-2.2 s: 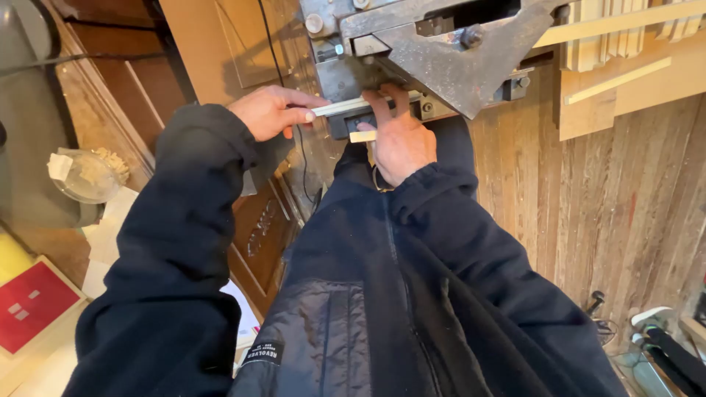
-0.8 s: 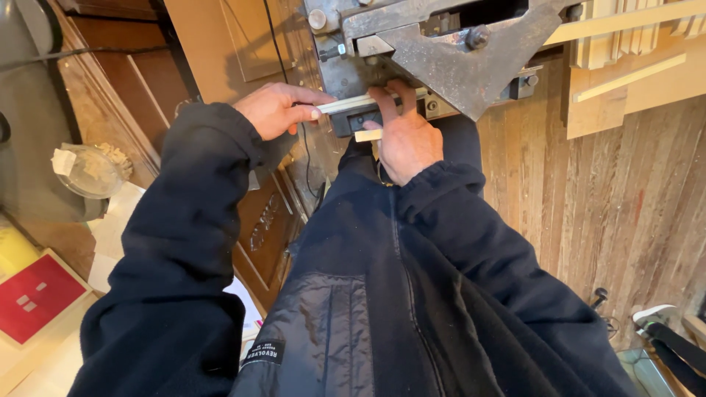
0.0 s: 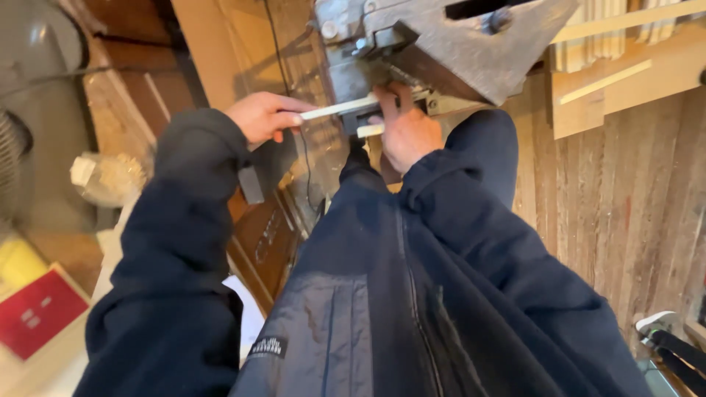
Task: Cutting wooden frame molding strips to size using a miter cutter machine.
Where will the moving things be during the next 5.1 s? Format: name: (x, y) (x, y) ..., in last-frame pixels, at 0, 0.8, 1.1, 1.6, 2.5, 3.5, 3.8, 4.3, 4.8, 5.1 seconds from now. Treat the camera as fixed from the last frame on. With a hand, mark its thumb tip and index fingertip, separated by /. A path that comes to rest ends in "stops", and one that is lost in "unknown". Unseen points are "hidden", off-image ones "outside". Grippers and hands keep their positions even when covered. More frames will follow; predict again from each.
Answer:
short mitered wooden molding strip: (355, 105) (273, 199) (416, 228) (571, 203) (548, 182) (590, 214) (573, 217) (513, 203) (557, 219) (664, 207)
short mitered wooden molding strip: (355, 108) hidden hidden hidden (615, 111) (658, 95) stops
long wooden molding strip: (631, 19) (631, 19) (631, 19) (631, 19) (631, 19) (631, 19) (691, 42) outside outside outside
small flat wooden piece: (371, 130) (374, 191) (444, 220) (569, 225) (625, 105) (679, 76) (664, 61) (673, 60) (681, 57) (698, 86)
left hand: (297, 120)/(314, 112) (264, 231)/(288, 215) (401, 248)/(364, 225) (528, 249)/(534, 222) (530, 234)/(535, 211) (548, 238)/(566, 217) (528, 243)/(543, 219) (474, 239)/(474, 220) (507, 253)/(517, 231) (590, 241)/(611, 215)
right hand: (372, 122)/(379, 91) (379, 181)/(380, 172) (448, 189)/(445, 206) (556, 233)/(534, 217) (617, 102)/(606, 111) (670, 80)/(667, 78) (655, 64)/(647, 56) (664, 51)/(629, 69) (658, 45)/(643, 54) (669, 86)/(655, 89)

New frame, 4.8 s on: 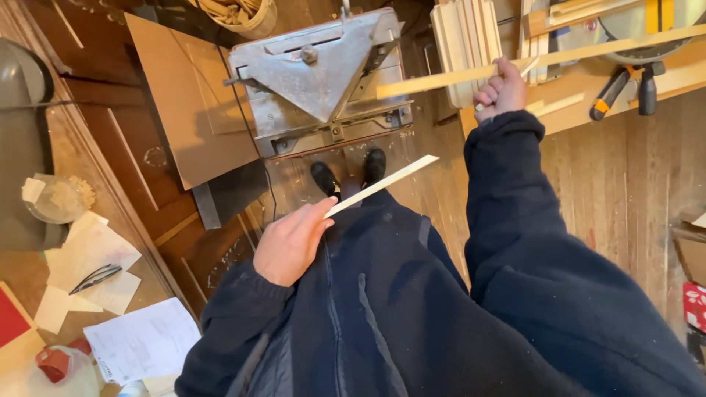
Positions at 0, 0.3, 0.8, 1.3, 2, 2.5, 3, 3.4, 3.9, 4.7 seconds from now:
short mitered wooden molding strip: (372, 190) (445, 167) (507, 104) (518, 111) (295, 186) (213, 145) (231, 136) (234, 137) (228, 138) (214, 145)
long wooden molding strip: (563, 56) (570, 78) (605, 84) (609, 84) (521, 106) (418, 82) (381, 86) (376, 88) (305, 112) (248, 144)
small flat wooden piece: (529, 66) (541, 87) (540, 104) (578, 102) (592, 86) (513, 55) (514, 50) (416, 114) (255, 143) (261, 135)
left hand: (331, 225)/(332, 200) (386, 202)/(393, 174) (450, 135)/(454, 123) (445, 152)/(448, 145) (268, 196)/(275, 188) (194, 152)/(199, 142) (206, 147)/(212, 138) (212, 148)/(217, 145) (215, 147)/(220, 142) (151, 168)/(129, 157)
right hand: (507, 57)/(501, 66) (517, 88)/(509, 92) (522, 108)/(511, 110) (578, 93)/(549, 94) (571, 78)/(558, 91) (490, 52)/(481, 62) (489, 46)/(480, 56) (401, 124)/(404, 124) (268, 148)/(249, 124) (262, 138)/(257, 130)

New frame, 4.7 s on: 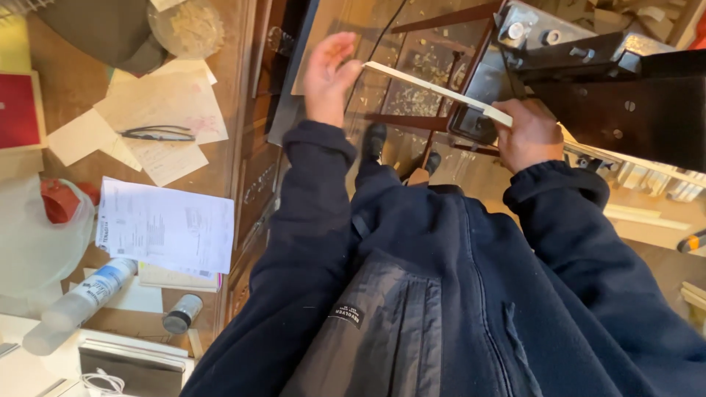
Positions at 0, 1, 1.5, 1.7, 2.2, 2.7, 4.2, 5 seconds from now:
short mitered wooden molding strip: (447, 93) (444, 92) (443, 90) (443, 89) (446, 87) (450, 81) (498, 68) (493, 65)
long wooden molding strip: (574, 146) (575, 144) (576, 138) (579, 139) (585, 137) (599, 135) outside outside
small flat wooden piece: (498, 116) (497, 115) (500, 112) (498, 112) (501, 111) (501, 109) (535, 38) (503, 71)
left hand: (357, 65)/(345, 37) (368, 75)/(367, 64) (369, 74)/(366, 62) (369, 74)/(366, 62) (369, 70)/(367, 58) (342, 72)/(350, 74) (526, 45)/(534, 29) (504, 71)/(507, 65)
right hand: (495, 119)/(497, 108) (492, 117)/(493, 108) (496, 114)/(495, 102) (496, 115)/(496, 101) (501, 116)/(498, 99) (506, 120)/(509, 86) (530, 98)/(534, 86) (526, 96)/(538, 73)

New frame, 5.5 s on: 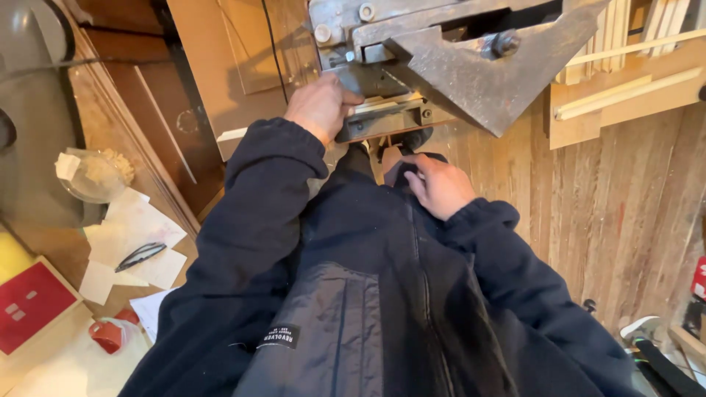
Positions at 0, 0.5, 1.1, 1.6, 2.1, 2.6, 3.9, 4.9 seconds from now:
long wooden molding strip: (574, 61) (578, 58) (581, 55) (594, 56) (593, 57) (602, 45) (614, 41) (594, 48)
right hand: (408, 176)/(407, 158) (417, 176)/(418, 164) (554, 60)/(540, 66) (557, 64)/(542, 58) (553, 66)/(539, 62) (505, 104)/(538, 89) (383, 118)/(394, 90) (382, 121)/(392, 90)

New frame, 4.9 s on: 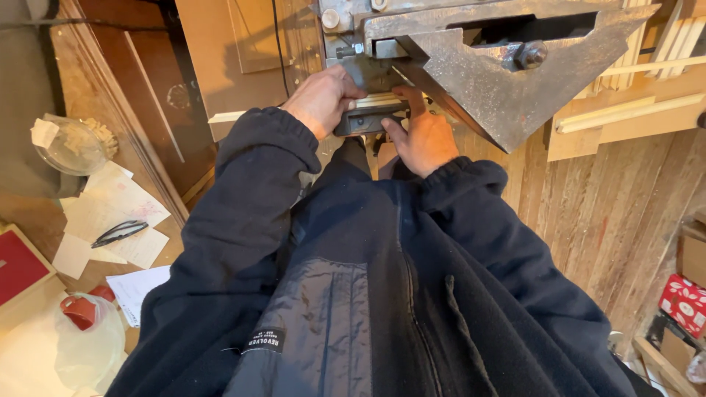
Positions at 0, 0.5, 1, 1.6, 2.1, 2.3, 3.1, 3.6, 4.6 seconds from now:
short mitered wooden molding strip: (325, 107) (321, 104) (307, 112) (321, 93) (322, 89) (322, 88) (321, 93) (309, 106) (315, 98)
long wooden molding strip: (609, 72) (604, 69) (455, 106) (476, 103) (477, 99) (479, 98) (478, 106) (445, 116) (469, 102)
left hand: (351, 104)/(364, 94) (347, 101)/(360, 92) (359, 94)/(364, 94) (387, 67)/(386, 66) (388, 74)/(386, 69) (386, 72)/(384, 68) (375, 86)/(376, 77) (224, 127)/(211, 118) (137, 145)/(147, 131)
right hand: (386, 122)/(399, 90) (385, 119)/(400, 86) (390, 110)/(398, 101) (371, 133)/(381, 98) (376, 132)/(381, 92) (375, 135)/(381, 93) (370, 137)/(377, 96) (377, 135)/(382, 92) (386, 133)/(391, 88)

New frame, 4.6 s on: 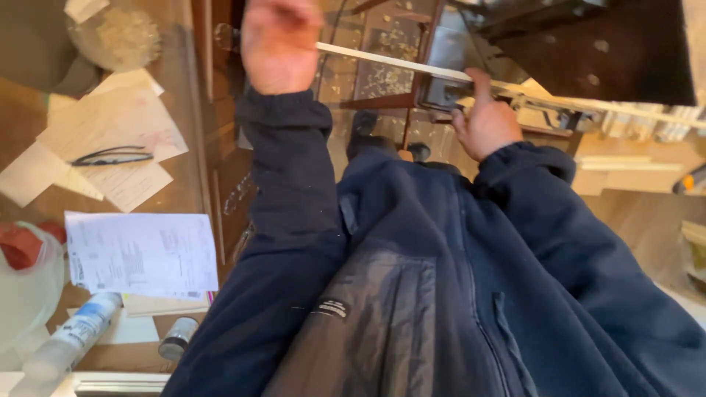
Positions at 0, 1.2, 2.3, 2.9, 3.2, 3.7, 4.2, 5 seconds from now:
short mitered wooden molding strip: (397, 63) (420, 58) (430, 58) stops
long wooden molding strip: (552, 97) (674, 94) (648, 97) (647, 97) (648, 97) (647, 96) (674, 97) (656, 95)
left hand: (255, 20)/(276, 8) (464, 66)/(460, 64) (478, 65)/(472, 60) (475, 67)/(471, 62) (476, 67)/(470, 61) (478, 68)/(473, 65) (475, 68)/(472, 62) (476, 64)/(473, 59)
right hand: (456, 114)/(476, 72) (617, 118)/(606, 133) (618, 103)/(606, 97) (627, 99)/(610, 94) (629, 101)/(607, 98) (595, 152)/(575, 147) (610, 95)/(611, 81) (585, 87)/(595, 61)

